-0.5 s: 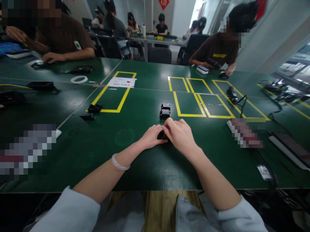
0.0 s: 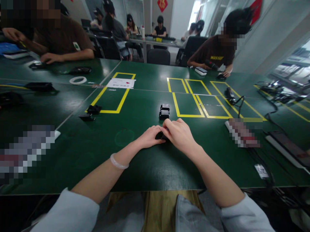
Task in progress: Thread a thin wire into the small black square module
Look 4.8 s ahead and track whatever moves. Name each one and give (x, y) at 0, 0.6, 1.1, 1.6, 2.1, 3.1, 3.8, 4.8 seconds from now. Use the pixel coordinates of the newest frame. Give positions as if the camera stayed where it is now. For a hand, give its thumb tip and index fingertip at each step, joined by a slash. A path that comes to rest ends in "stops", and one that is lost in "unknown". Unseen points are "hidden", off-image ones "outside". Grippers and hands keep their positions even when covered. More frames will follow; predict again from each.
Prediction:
thin wire: hidden (163, 134) (163, 134) (163, 134) (165, 125) (163, 128) stops
right hand: (162, 127)/(165, 129) (162, 126)/(163, 125) (161, 127)/(162, 127) (160, 127)/(161, 126) (166, 120)/(166, 121) (164, 119)/(165, 119) (162, 119)/(163, 119) (163, 118)/(163, 117)

